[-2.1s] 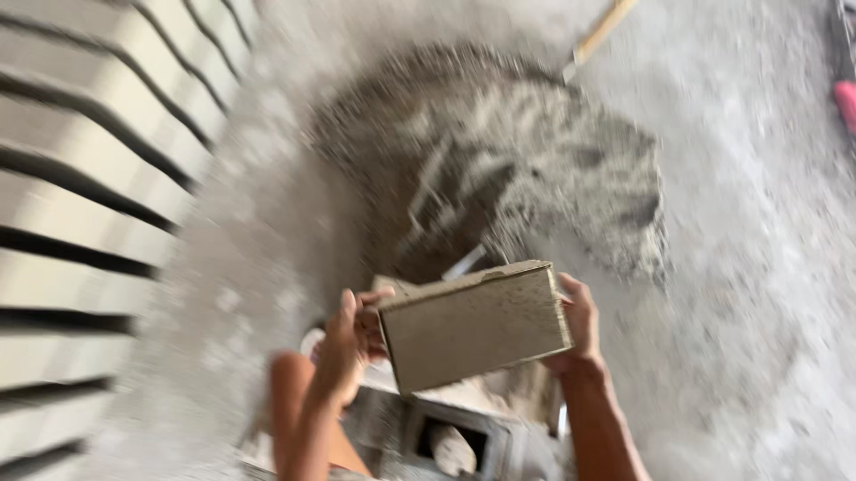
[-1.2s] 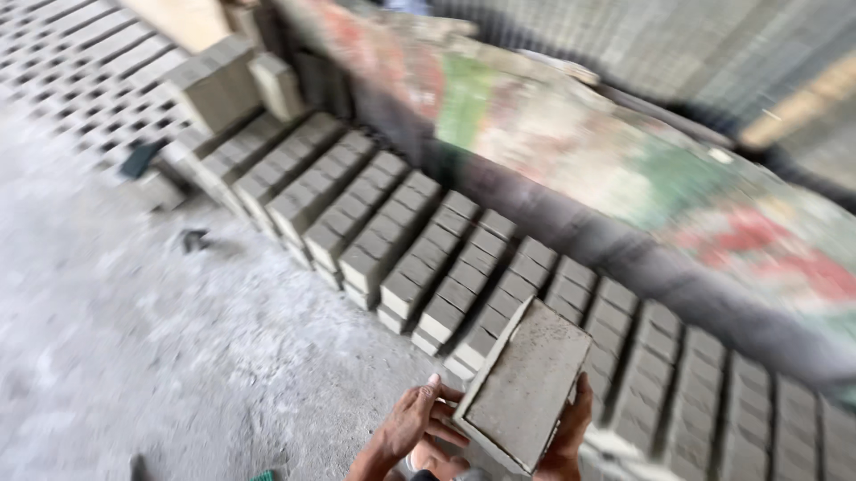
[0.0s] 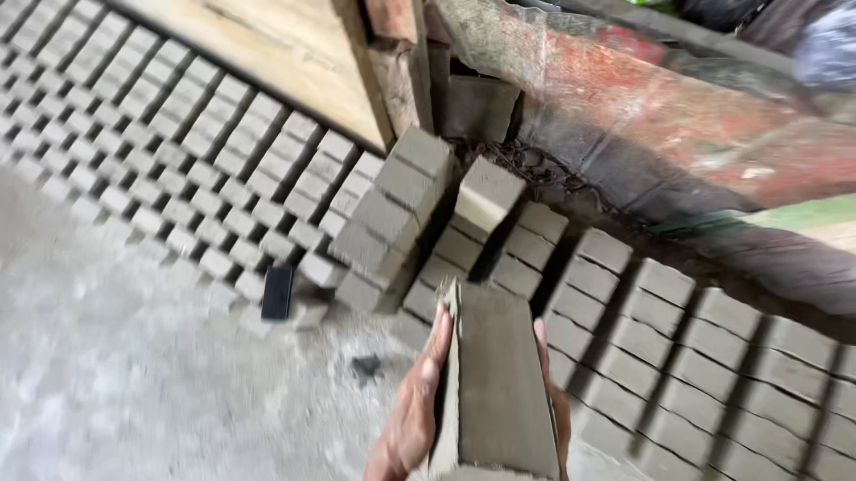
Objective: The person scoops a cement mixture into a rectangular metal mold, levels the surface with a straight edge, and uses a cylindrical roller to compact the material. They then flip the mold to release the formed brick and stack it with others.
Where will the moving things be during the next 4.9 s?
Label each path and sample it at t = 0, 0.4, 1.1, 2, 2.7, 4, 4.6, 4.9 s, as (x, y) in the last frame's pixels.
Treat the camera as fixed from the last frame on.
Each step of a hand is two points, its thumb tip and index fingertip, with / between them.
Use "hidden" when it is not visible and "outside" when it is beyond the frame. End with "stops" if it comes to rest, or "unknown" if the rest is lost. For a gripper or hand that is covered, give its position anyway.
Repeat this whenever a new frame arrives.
freshly molded cement brick: (498, 387) (466, 251) (469, 238) (481, 229) (481, 229) hidden hidden hidden
black rectangular base plate: hidden hidden hidden (455, 246) outside outside outside outside
left hand: (427, 361)/(446, 312) (438, 205)/(447, 206) (448, 201)/(448, 200) (428, 234)/(433, 237) outside outside outside outside
right hand: (540, 321)/(455, 301) (498, 248)/(494, 235) (500, 231)/(496, 225) (478, 267)/(474, 264) outside outside outside outside

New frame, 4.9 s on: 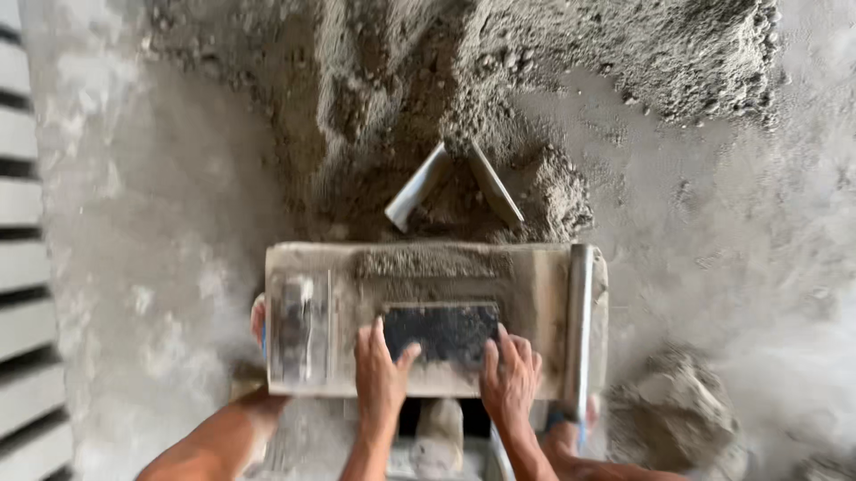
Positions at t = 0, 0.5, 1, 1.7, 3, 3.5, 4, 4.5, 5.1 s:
rectangular metal mold with handles: (441, 430) (441, 430) (441, 430) (442, 437) (453, 304) stops
pale ridged scraper blade: (416, 187) (416, 187) (416, 187) (416, 187) (421, 166) (269, 20) (343, 12) (395, 106) (397, 146)
gray metal scraper blade: (495, 183) (495, 183) (495, 183) (495, 183) (487, 151) outside outside (458, 49) (513, 151)
scoop of cement mixture: hidden hidden hidden hidden hidden hidden (395, 55) (445, 167) (474, 187)
left hand: (414, 346)/(376, 322) (404, 363)/(368, 338) (380, 426)/(375, 437) (355, 423)/(358, 425) (419, 174)/(406, 174) (264, 27)/(258, 35) (350, 56)/(355, 61) (399, 137)/(397, 140) (399, 194)/(393, 173)
right hand: (491, 348)/(500, 329) (500, 370)/(510, 346) (510, 440)/(509, 440) (527, 434)/(529, 455) (491, 182)/(501, 168) outside (435, 29)/(431, 21) (475, 144)/(474, 143) (528, 217)/(520, 195)

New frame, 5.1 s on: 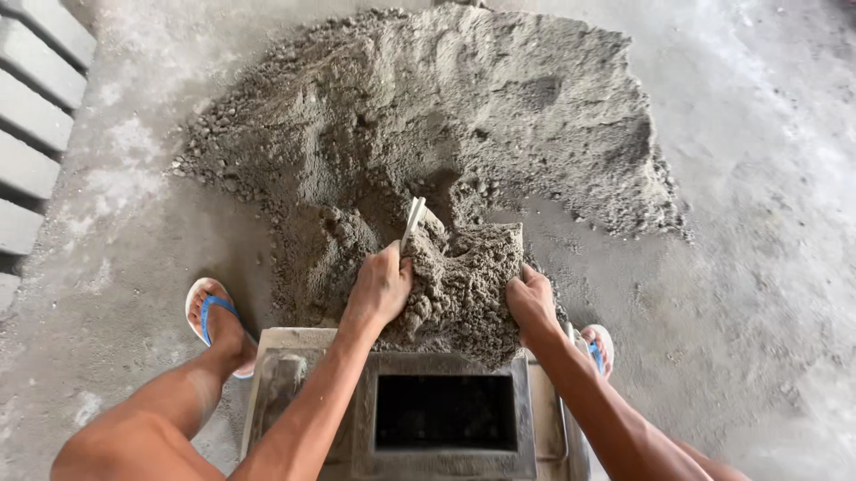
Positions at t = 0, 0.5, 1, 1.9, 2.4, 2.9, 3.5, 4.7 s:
pale ridged scraper blade: (411, 230) (429, 306) (448, 368) (371, 245) (378, 244) (358, 277) (409, 347) (327, 328)
gray metal scraper blade: (498, 247) (520, 319) outside (409, 290) (448, 294) (454, 303) (453, 402) (539, 324)
scoop of cement mixture: (461, 287) (461, 365) (445, 404) stops
left hand: (409, 270)/(401, 258) (410, 356)/(411, 332) (405, 376)/(443, 371) (370, 250)/(364, 257) (372, 248)/(367, 246) (353, 288)/(343, 280) (383, 421)/(384, 389) (313, 352)/(307, 362)
right hand: (515, 300)/(506, 284) (536, 367)/(526, 367) outside (427, 292)/(421, 296) (454, 288)/(462, 293) (453, 297)/(453, 297) (502, 414)/(459, 404) (562, 332)/(559, 338)

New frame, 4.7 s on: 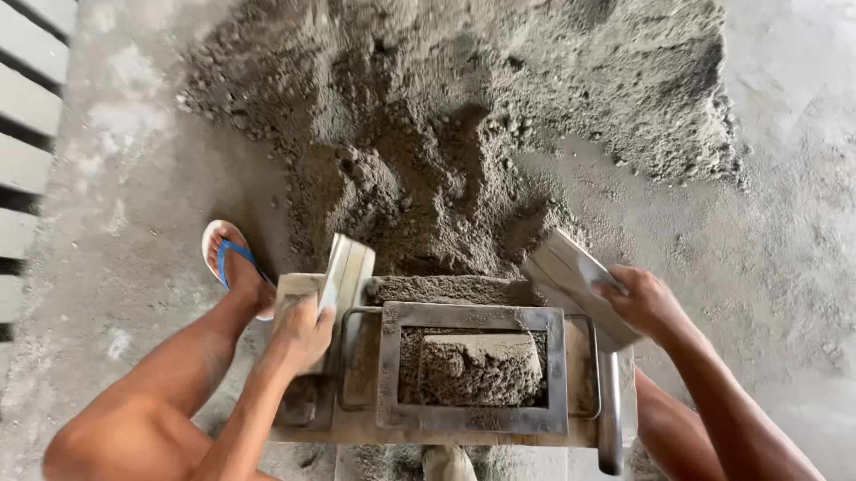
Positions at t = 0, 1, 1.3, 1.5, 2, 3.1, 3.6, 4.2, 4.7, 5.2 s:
pale ridged scraper blade: (344, 287) (371, 271) (428, 282) (436, 312) (469, 324) (413, 319) (401, 291) (417, 188) (428, 222) (428, 222)
gray metal scraper blade: (578, 287) (484, 271) (471, 342) (481, 352) outside (574, 358) (549, 366) (540, 201) (492, 228) (492, 228)
left hand: (330, 313)/(324, 323) (369, 283)/(363, 300) (403, 352)/(404, 331) (407, 387)/(408, 361) (420, 355)/(458, 329) (413, 386)/(404, 359) (357, 357)/(391, 328) (412, 197)/(404, 188) (413, 217)/(402, 235) (356, 334)/(354, 344)
right hand: (604, 296)/(599, 303) (495, 267)/(491, 265) (516, 343)/(480, 345) (540, 375)/(505, 363) outside (589, 424)/(575, 382) (601, 412)/(584, 412) (552, 216)/(555, 217) (548, 221)/(549, 244) (597, 371)/(593, 359)

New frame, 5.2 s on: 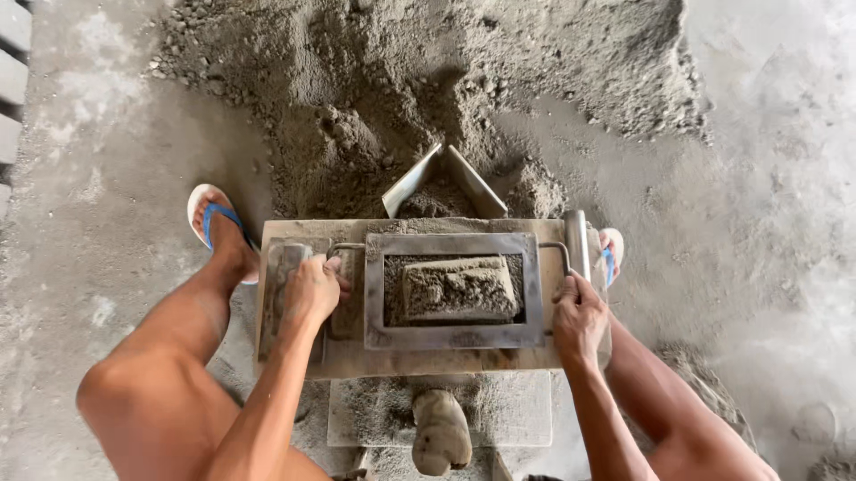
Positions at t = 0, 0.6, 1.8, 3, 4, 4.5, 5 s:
cylindrical metal roller: (578, 261) (578, 261) hidden (710, 249) (605, 304) (599, 295) (469, 324)
wooden press block with handle: hidden hidden (281, 286) (474, 300) (453, 295) stops
left hand: (343, 270)/(341, 284) (129, 336)/(132, 317) (327, 298)/(305, 249) (529, 342)/(501, 280) (408, 357)/(404, 276) (411, 356)/(404, 270) (415, 362)/(401, 270)
right hand: (571, 289)/(567, 282) (231, 246)/(252, 255) (526, 234)/(533, 215) (736, 256)/(710, 252) (591, 343)/(554, 350) (578, 344)/(546, 348) (474, 355)/(467, 381)

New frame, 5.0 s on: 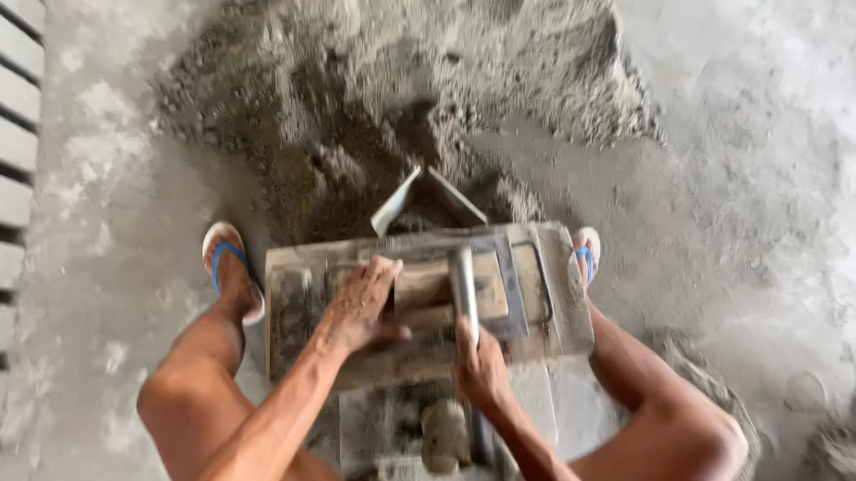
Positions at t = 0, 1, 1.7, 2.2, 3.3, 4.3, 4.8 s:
cylindrical metal roller: (465, 314) (537, 301) (536, 296) (536, 296) (536, 296) hidden hidden
wooden press block with handle: (444, 290) (450, 281) outside hidden hidden hidden hidden
small flat metal scoop plate: hidden hidden hidden hidden hidden (615, 445) outside
left hand: (420, 349)/(401, 271) (476, 308)/(458, 273) outside/(166, 455) (168, 338)/(153, 313) (625, 265)/(610, 228) (824, 442)/(776, 439) outside/(823, 427)
right hand: (470, 331)/(466, 358) (539, 297)/(531, 267) (177, 473)/(147, 461) (172, 376)/(154, 363) (733, 323)/(747, 294) (595, 443)/(589, 438) (710, 475)/outside

